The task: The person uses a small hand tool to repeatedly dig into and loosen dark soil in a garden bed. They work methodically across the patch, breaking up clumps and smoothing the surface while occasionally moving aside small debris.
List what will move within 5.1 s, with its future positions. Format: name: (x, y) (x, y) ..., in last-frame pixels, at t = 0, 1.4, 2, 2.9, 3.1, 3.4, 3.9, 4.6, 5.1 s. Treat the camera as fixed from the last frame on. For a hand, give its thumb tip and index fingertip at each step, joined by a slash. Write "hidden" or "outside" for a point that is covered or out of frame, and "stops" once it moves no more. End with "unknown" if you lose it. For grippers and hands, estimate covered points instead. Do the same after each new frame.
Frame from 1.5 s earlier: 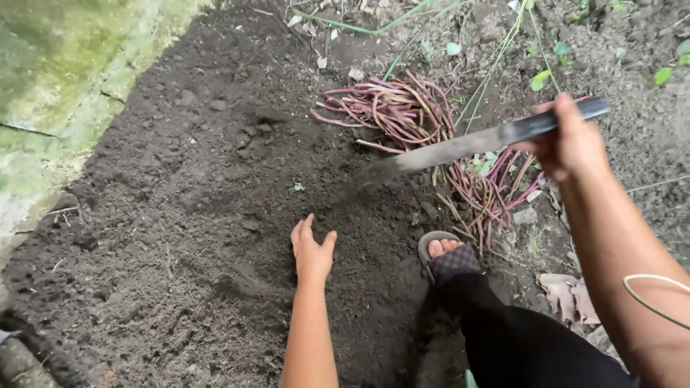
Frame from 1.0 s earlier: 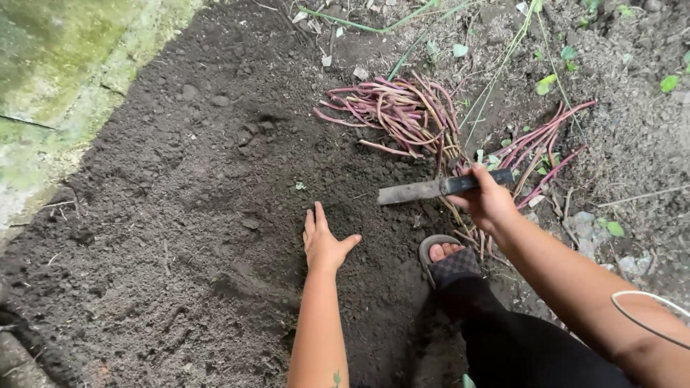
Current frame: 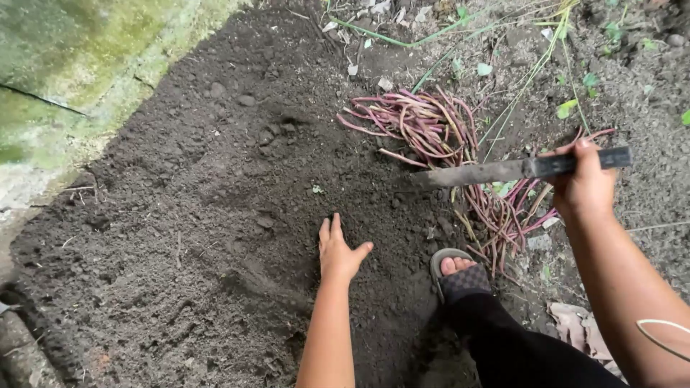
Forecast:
machete with black handle: (517, 169) (490, 174) (522, 215) (443, 201) (443, 205) (427, 222) (408, 225) (374, 289) (324, 316)
left hand: (370, 242)/(335, 214) (366, 222)/(353, 198) (395, 270)/(359, 225) (378, 233)/(354, 212) (359, 228)/(348, 209) (346, 229)/(336, 198) (349, 239)/(345, 228) (252, 367)/(250, 346) (219, 349)/(215, 328)
right hand: (581, 142)/(578, 147) (553, 141)/(537, 152) (576, 188)/(577, 195) (460, 178)/(454, 193) (456, 193)/(454, 208) (427, 229)/(427, 231) (406, 227)/(409, 227) (381, 291)/(374, 259) (361, 338)/(349, 309)

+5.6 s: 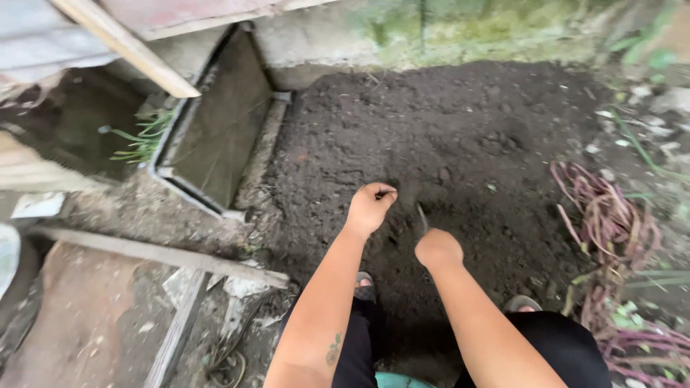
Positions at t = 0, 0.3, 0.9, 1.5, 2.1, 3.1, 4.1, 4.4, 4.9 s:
machete with black handle: (424, 221) (419, 215) (427, 230) (435, 236) (433, 237) (464, 256) (465, 256) (495, 243) (587, 295)
left hand: (397, 196)/(396, 194) (358, 174)/(363, 171) (408, 194)/(408, 192) (359, 206)/(355, 205) (391, 211)/(386, 204) (388, 204)/(386, 193) (432, 216)/(428, 208) (444, 211)/(441, 203) (460, 212)/(457, 200)
right hand: (428, 247)/(429, 248) (422, 244)/(420, 252) (437, 264)/(441, 248) (438, 270)/(450, 262) (436, 266)/(448, 263) (469, 285)/(471, 291) (474, 284)/(476, 285) (535, 267)/(535, 266) (635, 336)/(627, 338)

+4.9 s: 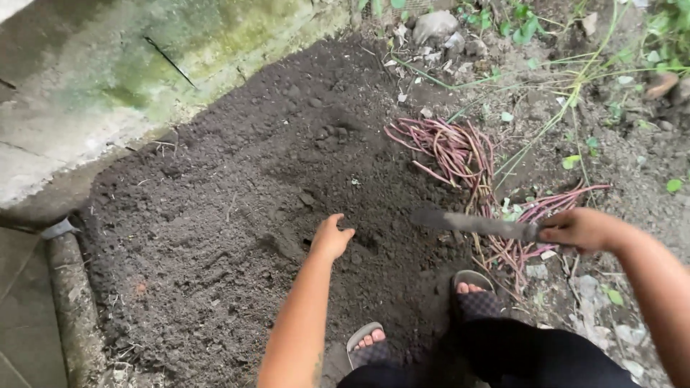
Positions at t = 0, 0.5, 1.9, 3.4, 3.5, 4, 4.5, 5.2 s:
machete with black handle: (491, 226) (451, 226) (420, 206) (374, 233) (370, 235) (368, 246) (356, 264) (349, 216)
left hand: (352, 229)/(340, 216) (367, 240)/(349, 227) (352, 253)/(317, 229) (318, 294)/(281, 270) (316, 291)/(278, 271) (322, 275)/(282, 264) (311, 286)/(270, 276) (270, 285)/(242, 290)
right hand: (543, 238)/(538, 241) (475, 233)/(482, 229) (445, 207)/(458, 203) (404, 238)/(407, 225) (401, 239)/(404, 226) (399, 251)/(401, 236) (389, 269)/(388, 256) (385, 228)/(393, 222)

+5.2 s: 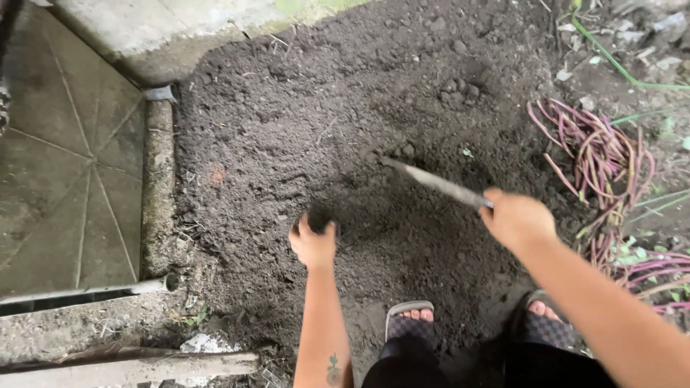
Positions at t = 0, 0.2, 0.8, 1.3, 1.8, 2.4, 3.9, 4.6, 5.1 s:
machete with black handle: (447, 188) (435, 213) (414, 244) (392, 231) (391, 242) (397, 242) (402, 245) (402, 220) (406, 227)
small flat gray stone: hidden hidden hidden hidden hidden (354, 215) (283, 266) (178, 329) (178, 329)
left hand: (332, 223)/(303, 216) (360, 239)/(313, 226) (358, 225)/(322, 212) (327, 211)/(312, 211) (314, 216)/(302, 211) (339, 230)/(335, 220) (272, 266)/(280, 257) (356, 251)/(332, 234) (326, 241)/(328, 230)
right hand: (485, 216)/(494, 212) (460, 241)/(469, 233) (451, 263)/(453, 249) (426, 272)/(428, 252) (425, 283)/(424, 285) (426, 290)/(424, 289) (429, 282)/(412, 249) (442, 241)/(424, 217) (443, 252)/(427, 227)

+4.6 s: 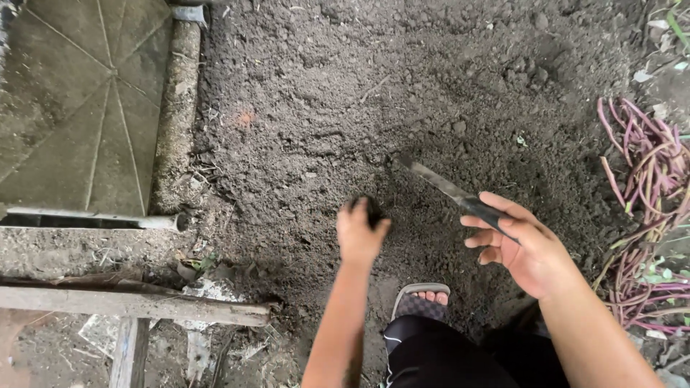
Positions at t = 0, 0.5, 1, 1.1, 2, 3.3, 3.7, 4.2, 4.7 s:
machete with black handle: (458, 195) (457, 203) (452, 200) (452, 199) (452, 202) (452, 205) (451, 204) (483, 190) (564, 176)
left hand: (389, 220)/(364, 198) (359, 205)/(360, 194) (394, 219)/(397, 201) (390, 210)/(391, 196) (348, 189)/(345, 182) (324, 185)/(304, 173) (360, 192)/(360, 187) (407, 193)/(367, 171) (382, 192)/(375, 162)
right hand: (502, 223)/(483, 196) (495, 235)/(479, 207) (483, 238)/(468, 220) (486, 237)/(470, 220) (483, 241)/(468, 224) (479, 245)/(471, 219) (477, 244)/(470, 218) (530, 202)/(522, 187) (668, 180)/(670, 171)

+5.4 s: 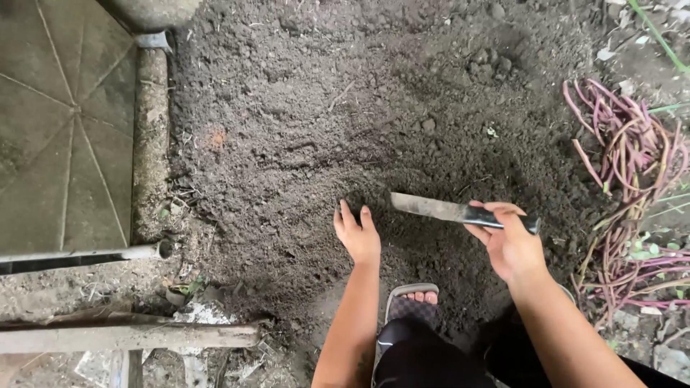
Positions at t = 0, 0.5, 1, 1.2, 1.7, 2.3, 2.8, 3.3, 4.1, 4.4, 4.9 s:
machete with black handle: (458, 212) (543, 184) (528, 194) (530, 203) (502, 221) (473, 221) (493, 214) (480, 223) (523, 204) (496, 199) (471, 211)
left hand: (363, 207)/(340, 201) (380, 188)/(382, 171) (414, 245)/(403, 208) (410, 243)/(398, 203) (406, 236)/(393, 199) (374, 228)/(379, 192) (376, 256)/(339, 220) (371, 244)/(341, 216) (374, 200)/(370, 182) (374, 190)/(361, 166) (407, 228)/(392, 198)
right hand: (497, 209)/(488, 208) (605, 174)/(594, 185) (570, 205)/(571, 202) (581, 212)/(583, 208) (543, 213)/(539, 210) (494, 213)/(479, 212) (549, 196)/(537, 195) (524, 213)/(518, 210) (563, 202)/(551, 185) (526, 193)/(510, 199) (483, 212)/(469, 219)

